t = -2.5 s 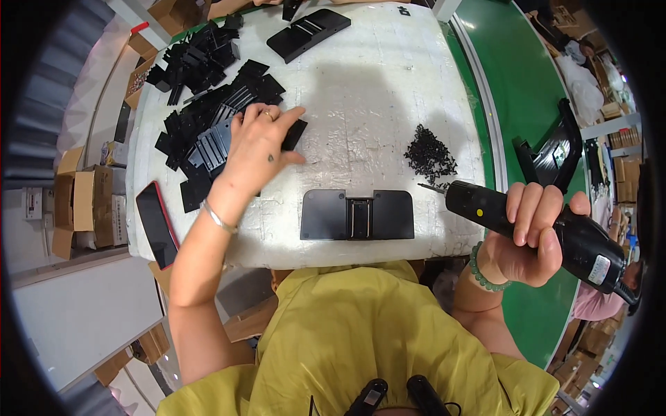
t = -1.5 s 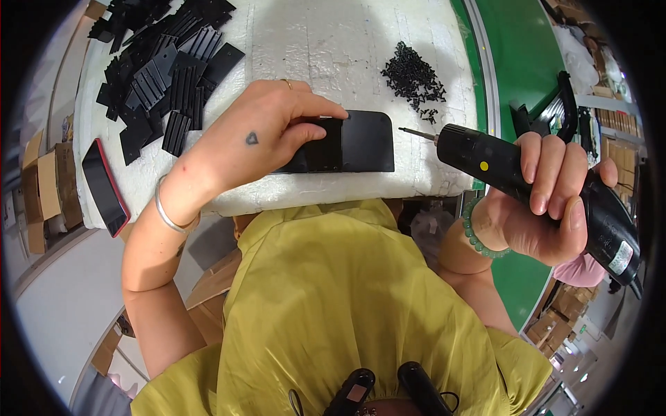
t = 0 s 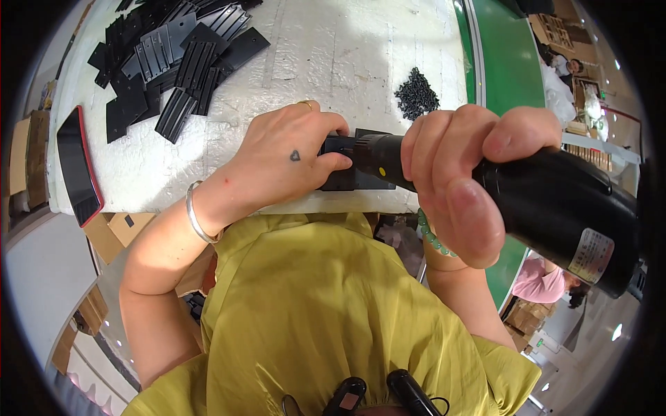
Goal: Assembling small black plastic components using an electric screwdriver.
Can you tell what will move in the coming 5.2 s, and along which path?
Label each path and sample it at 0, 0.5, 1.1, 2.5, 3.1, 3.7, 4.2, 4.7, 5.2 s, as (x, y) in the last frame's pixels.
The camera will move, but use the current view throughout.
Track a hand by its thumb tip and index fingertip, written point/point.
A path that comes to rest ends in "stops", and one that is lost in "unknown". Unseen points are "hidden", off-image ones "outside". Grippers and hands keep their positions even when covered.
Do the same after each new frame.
black electric screwdriver: (494, 192) (505, 205) (519, 113) (546, 195) (469, 248) (448, 241) (482, 167) (491, 150) (457, 136)
wide black plastic base plate: (338, 168) (346, 171) (344, 148) (346, 156) (331, 153) (329, 155) (362, 63) (384, 152) (128, 3)
small black plastic cover plate: (337, 172) (341, 173) (340, 147) (343, 162) (334, 152) (332, 153) (337, 90) hidden hidden
left hand: (344, 158)/(338, 136) (343, 160)/(340, 140) (354, 151)/(354, 110) (382, 116)/(397, 68) (333, 157)/(319, 123) (334, 157)/(319, 126) (352, 110)/(322, 54) (241, 80)/(297, 100) (115, 74)/(113, 67)
right hand: (460, 187)/(508, 122) (401, 197)/(461, 153) (511, 93)/(525, 80) (560, 224)/(601, 185) (438, 279)/(501, 236) (404, 274)/(471, 230) (485, 181)/(498, 91) (422, 192)/(445, 102) (428, 133)/(421, 71)

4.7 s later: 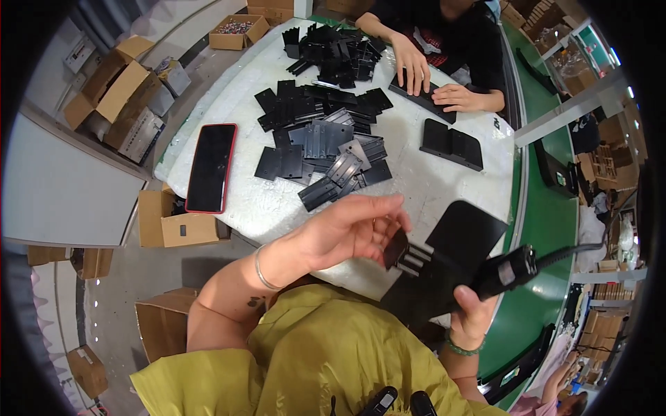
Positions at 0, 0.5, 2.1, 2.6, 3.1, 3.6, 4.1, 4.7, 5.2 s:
black electric screwdriver: (499, 277) (481, 266) (526, 268) (536, 309) (523, 317) (510, 294) (501, 284) (485, 279) (531, 254)
wide black plastic base plate: (442, 265) (325, 93) (242, 80) stops
wide black plastic base plate: (452, 144) (452, 144) (452, 144) (452, 144) (452, 144) (452, 144) (400, 268) (404, 270) (407, 266)
left hand: (393, 207)/(410, 226) (295, 137)/(293, 129) (400, 284)/(432, 233) (450, 272)/(453, 265) (430, 273)/(433, 270) (418, 253)/(434, 224) (408, 270)/(410, 246) (409, 268)/(409, 250) (405, 272)/(407, 249)
right hand: (453, 296)/(481, 245) (465, 261)/(472, 225) (516, 255)/(532, 239) (547, 326)/(571, 301) (520, 341)/(552, 319) (512, 304)/(537, 274) (491, 279)/(514, 245) (462, 270)/(488, 257) (535, 243)/(551, 223)

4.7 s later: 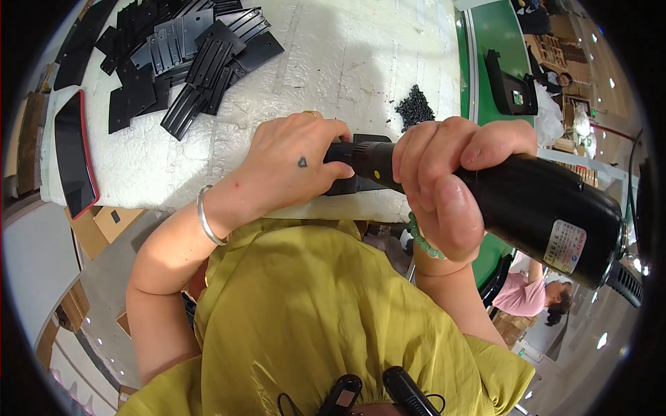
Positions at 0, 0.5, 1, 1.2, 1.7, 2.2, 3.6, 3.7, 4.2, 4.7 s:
black electric screwdriver: (484, 196) (534, 141) (522, 131) (545, 186) (553, 223) (499, 238) (439, 254) (438, 254) (491, 256) (473, 167)
wide black plastic base plate: (339, 170) (340, 166) (349, 169) (349, 169) (349, 169) (349, 169) (338, 167) (338, 168) (330, 152) (405, 145)
left hand: (345, 167)/(339, 142) (340, 174)/(335, 141) (363, 133)/(362, 106) (394, 125)/(393, 109) (387, 147)/(393, 138) (335, 139)/(346, 88) (333, 175)/(329, 142) (333, 175)/(329, 142) (334, 159)/(321, 125) (393, 186)/(380, 114)
right hand: (436, 179)/(481, 150) (541, 126)/(558, 100) (518, 114)/(531, 95) (560, 187)/(583, 158) (562, 258)/(595, 229) (499, 259)/(539, 218) (424, 276)/(472, 244) (426, 275)/(474, 242) (494, 278)/(530, 242) (418, 188)/(452, 117)

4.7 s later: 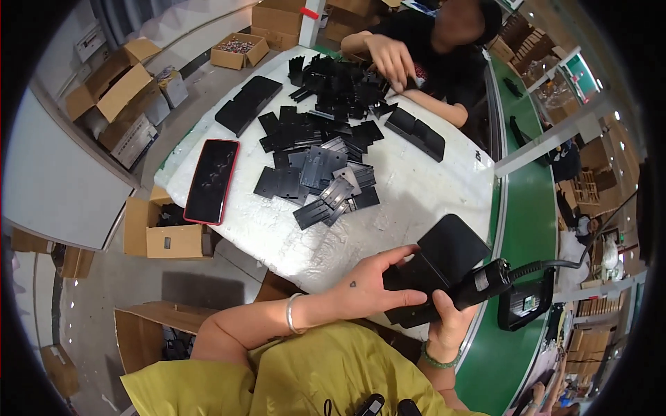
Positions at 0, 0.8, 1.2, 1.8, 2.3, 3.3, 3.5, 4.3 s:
black electric screwdriver: (473, 288) (450, 257) (448, 253) (455, 257) (452, 255) (504, 300) (513, 306) (500, 276)
wide black plastic base plate: (248, 104) (248, 104) (248, 104) (237, 75) (125, 333) hidden hidden hidden
wide black plastic base plate: (435, 268) (376, 168) (238, 93) (223, 75) (117, 341) hidden hidden hidden
wide black plastic base plate: (415, 133) (415, 133) (415, 133) (415, 133) (415, 133) (416, 131) (416, 138) (394, 281)
left hand: (425, 288)/(426, 252) (325, 199)/(327, 186) (217, 102)/(211, 101) (206, 96)/(202, 101) (129, 350)/(133, 352) (404, 140)/(419, 122) (405, 149)/(421, 125) (374, 294)/(403, 258)
right hand: (438, 296)/(466, 259) (446, 252)/(445, 224) (449, 243)/(449, 222) (458, 245)/(458, 225) (473, 234)/(465, 212) (506, 294)/(520, 273) (513, 304)/(526, 284) (493, 264)/(509, 250)

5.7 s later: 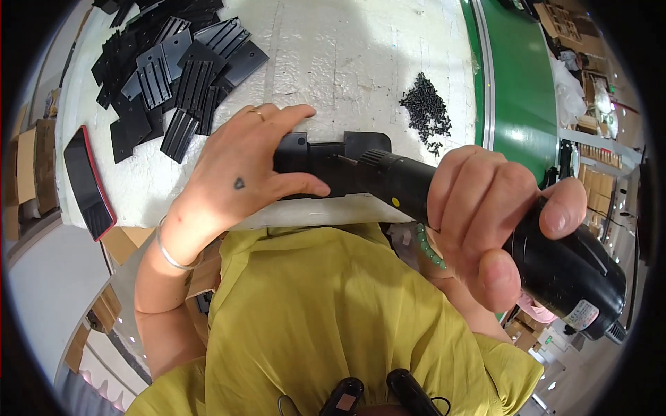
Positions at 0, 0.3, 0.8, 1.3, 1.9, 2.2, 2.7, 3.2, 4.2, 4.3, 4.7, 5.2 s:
black electric screwdriver: (494, 227) (477, 215) (428, 208) (536, 142) (539, 105) (559, 151) (563, 175) (518, 185) (426, 256) (423, 255) (532, 217) (464, 116)
wide black plastic base plate: (328, 166) (327, 169) (324, 171) (327, 156) (341, 138) (341, 138) (341, 138) (341, 138) (328, 146) (327, 142) (324, 78) (352, 95)
left hand: (314, 179)/(308, 112) (322, 172)/(318, 139) (332, 167)/(321, 147) (321, 163)/(319, 131) (371, 116)/(372, 86) (398, 116)/(401, 97) (392, 135)/(393, 119) (352, 123)/(362, 74) (331, 149)/(311, 123) (330, 145)/(312, 120) (314, 101)/(294, 61) (273, 74)/(313, 62)
right hand: (476, 273)/(562, 220) (459, 257)/(539, 179) (377, 245)/(460, 205) (557, 145)/(589, 104) (539, 94)/(555, 62) (587, 170)/(612, 133) (593, 224)/(624, 176) (533, 235)/(588, 188) (368, 286)/(439, 251) (362, 288)/(435, 252) (551, 232)/(577, 165) (385, 153)/(409, 82)

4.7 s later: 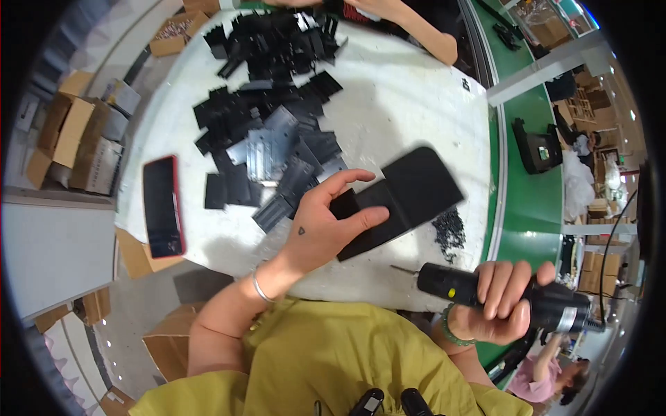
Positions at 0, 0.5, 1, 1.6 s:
black electric screwdriver: (505, 296) (475, 236) (491, 259) (411, 253)
wide black plastic base plate: (395, 203) (414, 222) (427, 251) (168, 364)
left hand: (385, 216)/(374, 181) (379, 204)/(395, 195) (325, 280)/(332, 250) (170, 367)/(177, 355)
right hand: (514, 303)/(537, 265) (423, 258)/(445, 211) (452, 286)/(460, 221) (409, 243)/(397, 201)

